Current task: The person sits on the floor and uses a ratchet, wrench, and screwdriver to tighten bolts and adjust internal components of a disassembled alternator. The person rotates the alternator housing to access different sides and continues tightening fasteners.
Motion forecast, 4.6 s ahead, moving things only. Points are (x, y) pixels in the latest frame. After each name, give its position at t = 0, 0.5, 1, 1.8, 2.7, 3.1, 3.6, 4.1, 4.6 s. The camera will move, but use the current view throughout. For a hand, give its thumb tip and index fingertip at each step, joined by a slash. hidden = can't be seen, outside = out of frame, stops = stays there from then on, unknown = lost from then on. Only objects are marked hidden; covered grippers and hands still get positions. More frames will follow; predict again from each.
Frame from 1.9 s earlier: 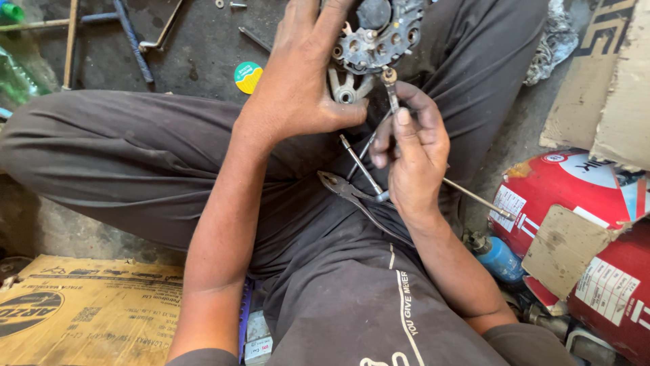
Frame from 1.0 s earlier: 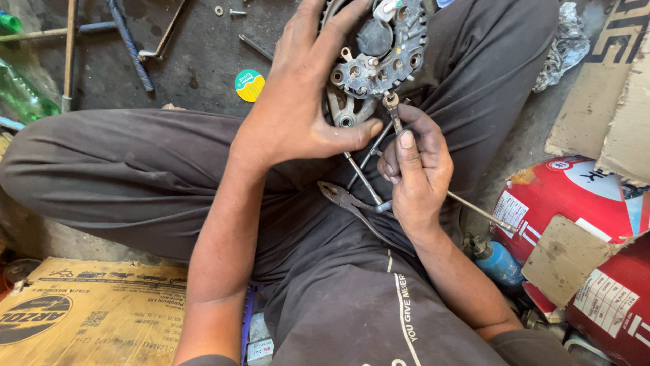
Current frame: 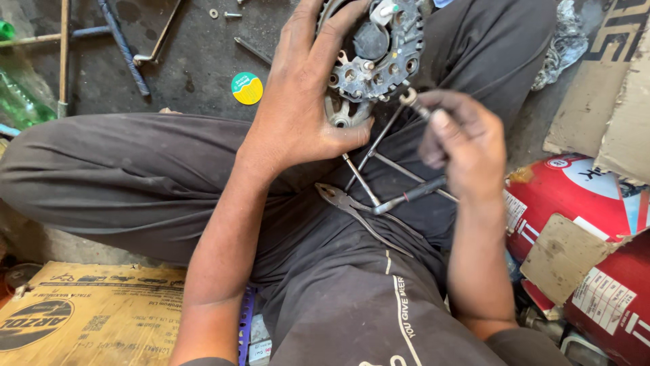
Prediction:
small open-ended wrench: (427, 114) (391, 125) (443, 98) (487, 30) (397, 123) (417, 87) (416, 105) (395, 129) (394, 127)
right hand: (439, 117)/(427, 103) (401, 137)/(393, 117) (440, 95)/(432, 84) (484, 37)/(489, 38) (402, 119)/(399, 112) (419, 98)/(414, 87) (417, 103)/(408, 98) (399, 120)/(395, 118) (397, 120)/(393, 119)

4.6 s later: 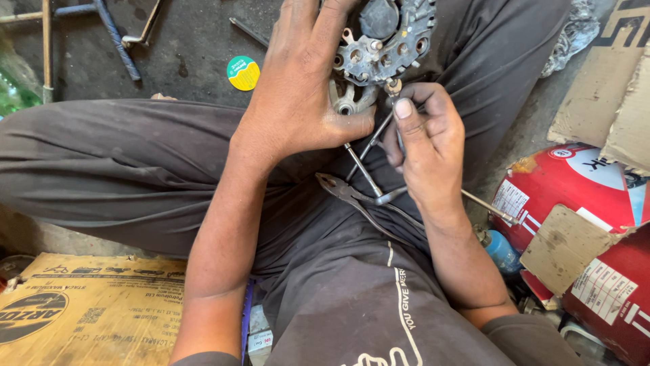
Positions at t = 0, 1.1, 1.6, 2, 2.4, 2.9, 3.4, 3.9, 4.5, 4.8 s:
metal alternator: (378, 41) (376, 34) (376, 36) (328, 7) (317, 7) (344, 10) (336, 6) (343, 6) outside outside
small open-ended wrench: (398, 114) (392, 112) (425, 80) (459, 123) (452, 149) (459, 157) (448, 131) (448, 131) hidden hidden
screwdriver with cream handle: hidden hidden hidden hidden hidden hidden hidden outside (455, 128) (436, 103)
left hand: (367, 105)/outside (360, 105)/outside (384, 102)/outside (320, 20)/outside outside outside outside outside (373, 63)/outside (372, 72)/outside
right hand: (402, 107)/(397, 105) (394, 99)/(390, 101) (417, 84)/(411, 78) (454, 123)/(459, 115) (440, 155)/(447, 146) (440, 167)/(446, 152) (601, 0)/outside outside (427, 64)/(418, 52) (391, 41)/(390, 29)

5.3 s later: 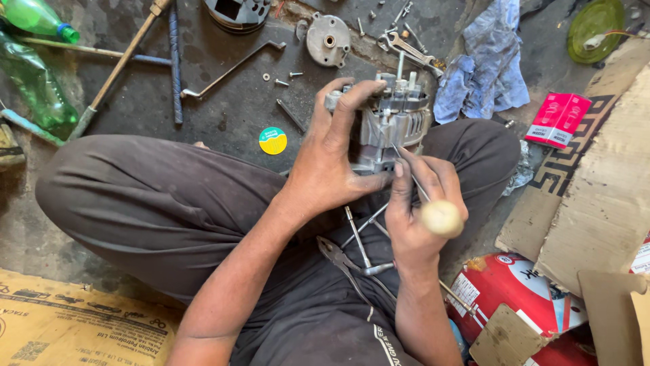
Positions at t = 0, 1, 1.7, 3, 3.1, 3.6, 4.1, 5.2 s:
screwdriver with cream handle: (433, 206) (417, 230) (426, 217) (431, 212) (428, 221) (425, 215) (423, 210) (464, 214)
left hand: (396, 176)/(372, 83) (395, 174)/(375, 88) (393, 170)/(378, 84) (391, 172)/(379, 83) (389, 170)/(378, 81) (388, 168)/(378, 77) (390, 167)/(378, 77) (400, 186)/(387, 78)
right hand: (400, 162)/(405, 148) (399, 159)/(404, 150) (404, 152)/(409, 144) (407, 144)/(412, 138) (402, 147)/(406, 139) (404, 144)/(407, 134) (403, 141)/(408, 130) (403, 164)/(412, 158)

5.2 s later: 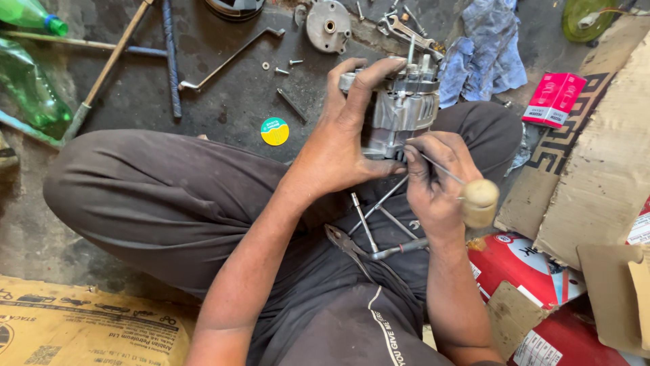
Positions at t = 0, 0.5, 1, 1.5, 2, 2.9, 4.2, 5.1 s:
screwdriver with cream handle: (469, 193) (470, 193) (466, 204) (463, 199) (462, 201) (461, 203) (468, 209) (575, 169)
left hand: (405, 170)/(392, 61) (400, 169)/(395, 70) (398, 171)/(392, 69) (400, 162)/(392, 74) (404, 160)/(390, 69) (398, 157)/(388, 68) (406, 169)/(390, 72) (400, 161)/(385, 71)
right hand: (407, 147)/(417, 141) (409, 141)/(421, 134) (405, 146)/(415, 140) (410, 140)/(422, 137) (410, 142)/(419, 138) (410, 141)/(416, 133) (404, 153)/(417, 147) (506, 160)/(504, 167)

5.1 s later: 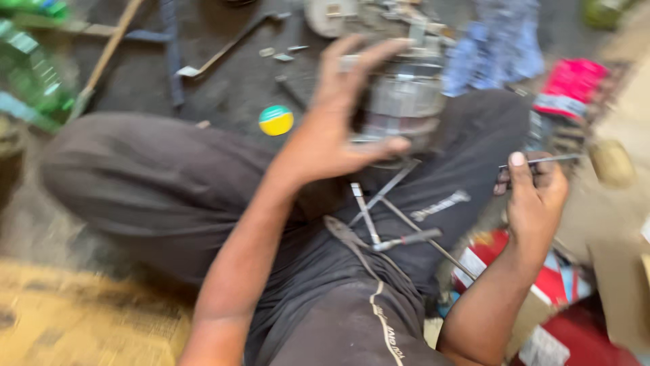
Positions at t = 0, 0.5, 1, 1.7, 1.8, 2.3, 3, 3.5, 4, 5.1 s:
metal alternator: (399, 100) (381, 92) (387, 83) (404, 72) (400, 74) (432, 59) (420, 66) (425, 78) stops
bunch of tools: ratchet, T-handle wrench and pliers: (386, 243) (386, 243) (386, 243) (386, 243) (386, 243) (399, 235) (428, 193) (546, 226) hidden hidden
screwdriver with cream handle: (589, 160) (499, 186) (535, 190) stops
left hand: (402, 150)/(388, 53) (376, 115)/(355, 34) (391, 86)/outside (416, 134)/(389, 59) (413, 136)/(388, 63) (417, 90)/(380, 45) (405, 72)/(368, 26) (129, 180)/(115, 134) (411, 272)/(401, 235) (603, 78)/(637, 22)
right hand: (516, 151)/(513, 158) (496, 201)/(504, 204) (435, 173)/(458, 157) (474, 157)/(492, 135) (477, 149)/(497, 126) (416, 226)/(425, 181) (433, 160)/(456, 133) (521, 206)/(545, 193) (450, 200)/(467, 189) (508, 62)/(516, 31)

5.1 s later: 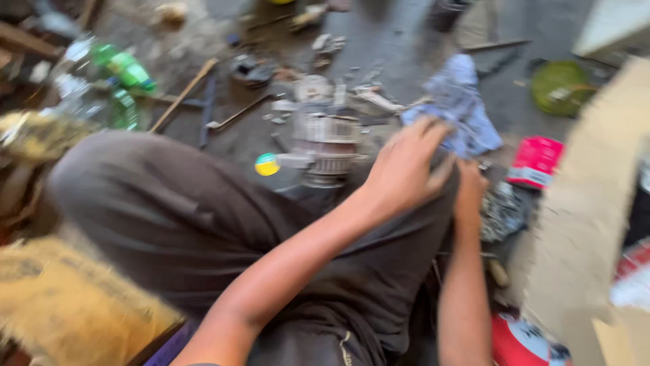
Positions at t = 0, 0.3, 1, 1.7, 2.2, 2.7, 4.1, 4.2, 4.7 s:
metal alternator: (325, 140) (325, 140) (331, 142) (346, 147) (344, 146) (357, 152) stops
blue cloth rag: (457, 107) (457, 107) (542, 103) (494, 185) stops
flat dark hacksaw blade: hidden hidden hidden (506, 329) (347, 201) (347, 214) (343, 217) (348, 215) (347, 213)
left hand: (453, 146)/(458, 104) (277, 72)/(272, 57) (301, 91)/(308, 76) (311, 112)/(318, 99) (312, 106)/(317, 101) (324, 117)/(319, 111) stops
right hand: (440, 147)/(445, 124) (436, 149)/(453, 132) (527, 153)/(551, 130) (482, 316)/(494, 312) (345, 195)/(365, 161) (351, 211)/(358, 175) stops

